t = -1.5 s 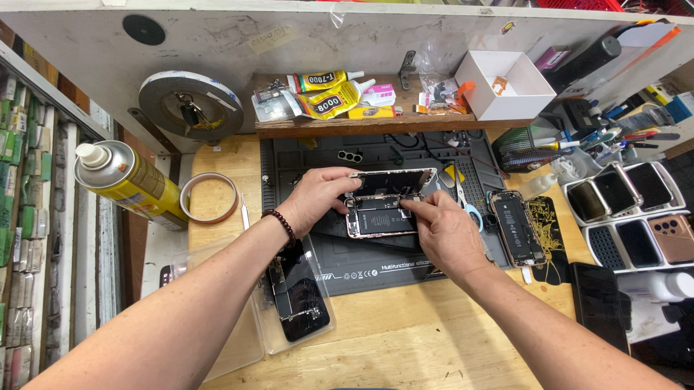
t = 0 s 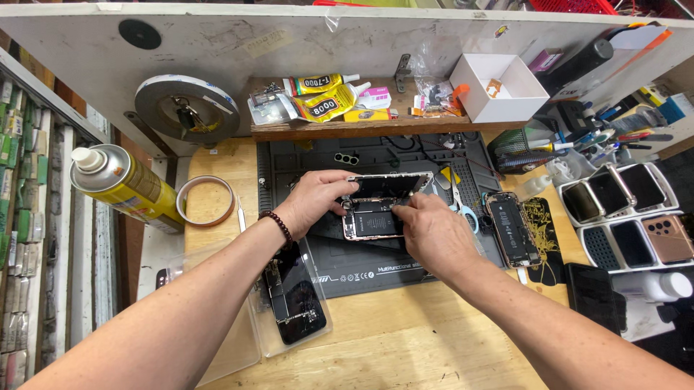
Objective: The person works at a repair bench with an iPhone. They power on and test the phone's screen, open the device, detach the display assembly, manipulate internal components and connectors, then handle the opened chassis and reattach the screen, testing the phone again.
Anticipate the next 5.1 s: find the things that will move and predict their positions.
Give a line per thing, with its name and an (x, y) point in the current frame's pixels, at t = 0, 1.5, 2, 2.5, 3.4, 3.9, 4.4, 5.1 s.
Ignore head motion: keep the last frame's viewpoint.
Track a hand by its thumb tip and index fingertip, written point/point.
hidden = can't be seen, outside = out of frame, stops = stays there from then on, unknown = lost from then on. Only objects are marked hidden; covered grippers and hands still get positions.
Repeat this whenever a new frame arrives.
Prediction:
white iPhone with hinged-open screen: (378, 211) (390, 229) (421, 221) (418, 227) (438, 239) (438, 247) (449, 264) (443, 265)
left hand: (355, 185)/(363, 183) (346, 219)/(369, 238) (384, 200)/(427, 210) (368, 199)/(383, 186) (405, 230)/(399, 175) (409, 232)/(403, 175) (415, 227)/(418, 181) (408, 220)/(408, 187)
right hand: (407, 223)/(396, 211) (385, 255)/(403, 213) (389, 241)/(432, 198) (398, 261)/(425, 197) (416, 267)/(428, 211) (420, 267)/(421, 216) (447, 264)/(413, 225) (436, 266)/(404, 233)

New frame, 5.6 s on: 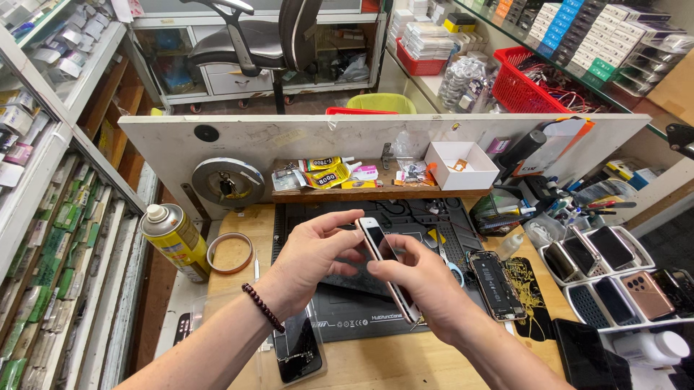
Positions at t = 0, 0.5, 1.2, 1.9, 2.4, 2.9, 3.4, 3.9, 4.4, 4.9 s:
white iPhone with hinged-open screen: (388, 262) (386, 264) (391, 261) (390, 261) (389, 261) (391, 259) (388, 258) (388, 261) (364, 263) (356, 258)
left hand: (360, 232)/(365, 216) (358, 235)/(362, 220) (361, 243)/(365, 224) (361, 242)/(366, 225) (359, 243)/(364, 224) (360, 243)/(366, 224) (356, 243)/(362, 224) (356, 251)/(362, 231) (337, 230)/(360, 240) (384, 267)/(368, 247)
right hand: (376, 264)/(376, 248) (372, 270)/(378, 246) (373, 279)/(389, 240) (373, 279)/(386, 243) (372, 279)/(388, 238) (372, 281)/(393, 237) (370, 280)/(392, 234) (370, 286)/(390, 238) (378, 255)/(375, 240) (392, 235)/(384, 215)

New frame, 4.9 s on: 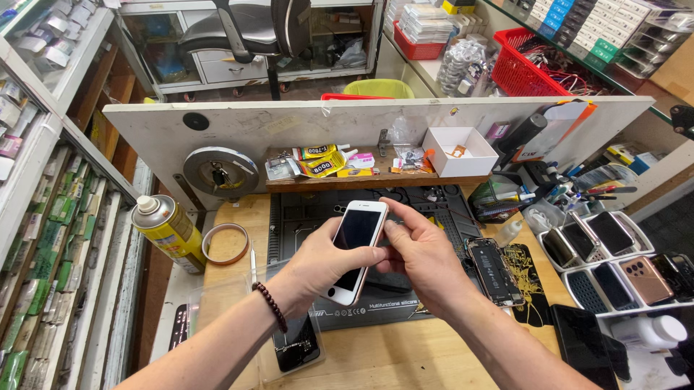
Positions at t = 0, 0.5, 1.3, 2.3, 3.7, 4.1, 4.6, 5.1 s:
white iPhone with hinged-open screen: (354, 245) (356, 242) (370, 251) (373, 252) stops
left hand: (381, 253)/(366, 234) (379, 253)/(361, 230) (389, 261)/(371, 249) (395, 259)/(375, 255) stops
right hand: (389, 222)/(381, 202) (386, 228)/(383, 206) (396, 240)/(392, 230) stops

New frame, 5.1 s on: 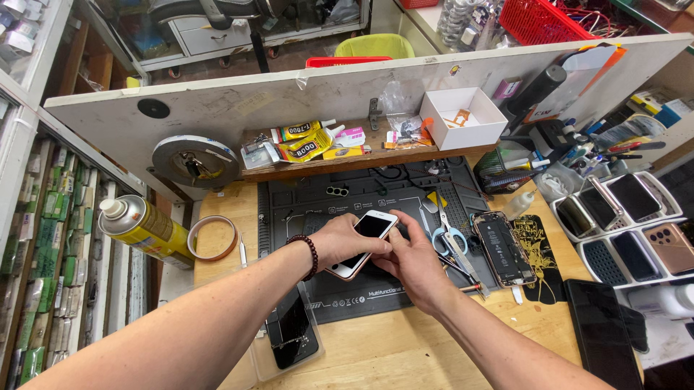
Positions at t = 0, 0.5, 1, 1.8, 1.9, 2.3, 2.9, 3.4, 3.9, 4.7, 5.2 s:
white iPhone with hinged-open screen: (365, 239) (365, 240) (363, 239) (365, 243) (365, 240) (365, 239) (367, 240) (365, 233) (355, 232) stops
left hand: (388, 249)/(368, 241) (387, 250)/(367, 241) (392, 240)/(367, 225) (335, 271)/(343, 208) (336, 268)/(341, 212) (338, 263)/(338, 221) (350, 252)/(348, 218) (340, 213)/(346, 210) (335, 207)/(340, 214) (333, 201)/(340, 213) (331, 202)/(339, 212)
right hand: (392, 228)/(388, 214) (391, 228)/(388, 214) (395, 226)/(389, 211) (375, 227)/(368, 218) (377, 232)/(377, 210) (389, 261)/(384, 207) (391, 242)/(392, 214) (400, 236)/(403, 232) (378, 235)/(378, 226) (377, 233)/(377, 227) (376, 240)/(372, 231)

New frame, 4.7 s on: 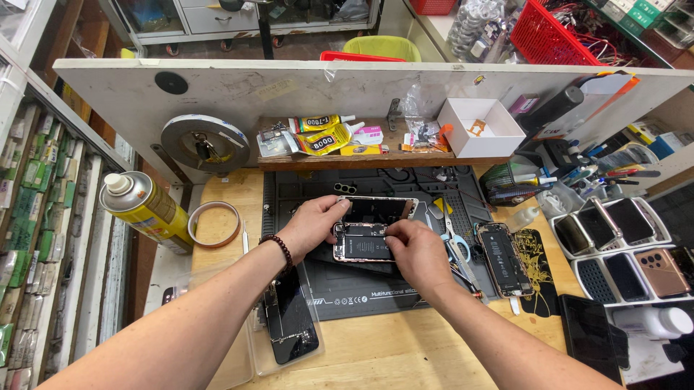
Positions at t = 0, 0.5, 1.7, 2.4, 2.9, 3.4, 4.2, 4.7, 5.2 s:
right hand: (389, 238)/(389, 232) (389, 245)/(384, 236) (390, 248)/(388, 237) (396, 235)/(413, 225) (387, 230)/(399, 227) stops

